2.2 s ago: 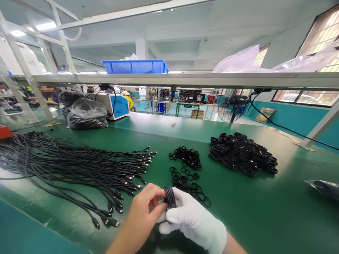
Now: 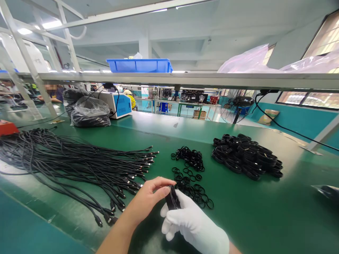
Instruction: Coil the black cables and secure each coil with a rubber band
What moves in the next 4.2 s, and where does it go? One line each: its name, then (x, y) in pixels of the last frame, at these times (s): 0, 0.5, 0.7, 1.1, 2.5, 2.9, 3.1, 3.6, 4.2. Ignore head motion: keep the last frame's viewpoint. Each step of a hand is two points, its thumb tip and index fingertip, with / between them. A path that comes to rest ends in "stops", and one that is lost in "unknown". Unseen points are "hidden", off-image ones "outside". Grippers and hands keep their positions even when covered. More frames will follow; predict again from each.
black cable: (173, 200) (173, 207) (172, 200) (174, 204) (169, 210) (171, 214) (168, 206) (171, 212) (170, 211)
left hand: (170, 189)/(176, 186) (173, 191)/(177, 189) (165, 181)/(171, 182) (167, 200)/(172, 184) (164, 196)/(172, 194) (165, 198)/(174, 197) (165, 197)/(172, 196) (165, 198)/(173, 197) (164, 197)/(171, 192)
right hand: (167, 218)/(164, 201) (174, 195)/(163, 201) (172, 210)/(164, 200) (180, 202)/(163, 219) (164, 203)/(160, 207) (169, 191)/(161, 209) (160, 212)/(160, 207) (172, 190)/(160, 207) (171, 206)/(160, 209)

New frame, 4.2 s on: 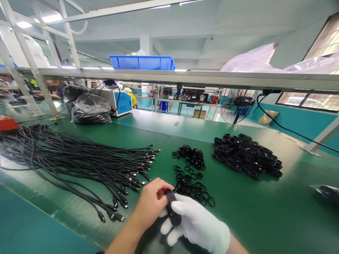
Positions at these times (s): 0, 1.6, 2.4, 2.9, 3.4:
black cable: (173, 207) (233, 167) hidden hidden hidden
black cable: hidden hidden hidden (85, 203) (161, 197)
left hand: (167, 194)/(173, 190) (168, 183)/(169, 185) (155, 206)/(160, 205) (95, 193)/(95, 188) (153, 196)/(159, 198)
right hand: (175, 203)/(163, 205) (232, 171)/(239, 164) unknown

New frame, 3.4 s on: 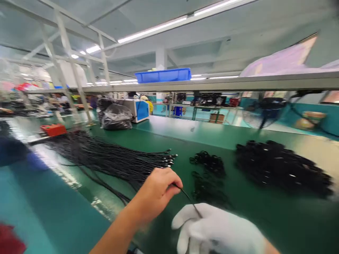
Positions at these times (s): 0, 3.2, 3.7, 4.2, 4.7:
black cable: (185, 195) (218, 198) (213, 216) (214, 204) (209, 204)
left hand: (179, 194)/(184, 196) (185, 204)/(189, 208) (199, 207)/(200, 207) (184, 191)/(189, 196) (194, 215)/(196, 222)
right hand: (191, 219)/(180, 218) (231, 190)/(208, 179) (214, 217)/(191, 211) (227, 198)/(211, 193) (203, 198)/(193, 191)

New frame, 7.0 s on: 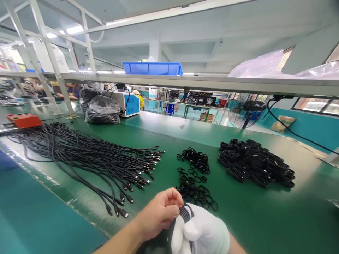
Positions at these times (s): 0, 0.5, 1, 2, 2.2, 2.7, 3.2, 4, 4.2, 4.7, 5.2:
black cable: (181, 217) (192, 218) (194, 229) (188, 233) (181, 225) (182, 213) (181, 209) (180, 211) (176, 210) (180, 207) (183, 207)
left hand: (183, 210)/(178, 206) (185, 217)/(183, 215) (176, 221)/(187, 220) (181, 219)/(193, 216) (172, 211)/(185, 213) (175, 202)/(186, 209) (173, 199)/(180, 196) (171, 203)/(180, 200) (166, 202)/(178, 203) (169, 200)/(178, 195) (175, 201)/(183, 193)
right hand: (188, 228)/(172, 235) (195, 251)/(181, 246) (191, 235)/(175, 228) unknown

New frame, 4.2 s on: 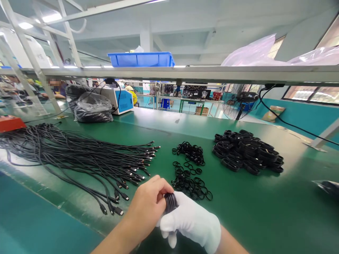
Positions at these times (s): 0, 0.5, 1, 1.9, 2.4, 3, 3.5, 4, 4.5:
black cable: (170, 205) (173, 202) (177, 202) (203, 182) (194, 183) (185, 187) (185, 190) (174, 197) (184, 194)
black rubber band: hidden hidden hidden (173, 185) (176, 186) (174, 191) (175, 196) (173, 198) (175, 194)
left hand: (160, 198)/(172, 198) (163, 195)/(172, 190) (169, 196)/(177, 187) (166, 189)/(172, 190) (174, 183)/(172, 189) (171, 196)/(169, 199) (169, 200)/(178, 185) (169, 210)/(180, 193) (170, 188)/(170, 198)
right hand: (162, 229)/(161, 226) (164, 220)/(162, 219) (167, 221)/(167, 217) (201, 174)/(191, 172) (182, 185)/(183, 176) (182, 194)/(182, 187) (176, 212)/(168, 183) (173, 221)/(179, 172) (174, 209)/(171, 191)

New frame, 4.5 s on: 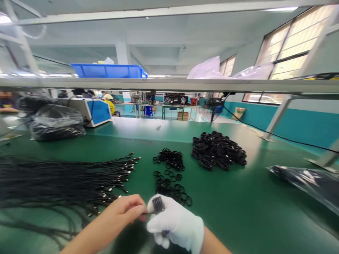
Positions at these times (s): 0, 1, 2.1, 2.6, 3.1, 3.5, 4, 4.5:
black cable: (159, 210) (164, 212) (151, 206) (149, 205) (149, 210) (148, 213) (147, 214) (148, 208)
black rubber band: (149, 213) (151, 225) hidden hidden hidden hidden hidden hidden
right hand: (146, 232)/(146, 210) (160, 250)/(152, 210) (143, 227)/(144, 194) (142, 226)/(144, 202) (141, 234)/(143, 208) (141, 241)/(139, 210) (138, 240)/(137, 207) (147, 223)/(141, 202)

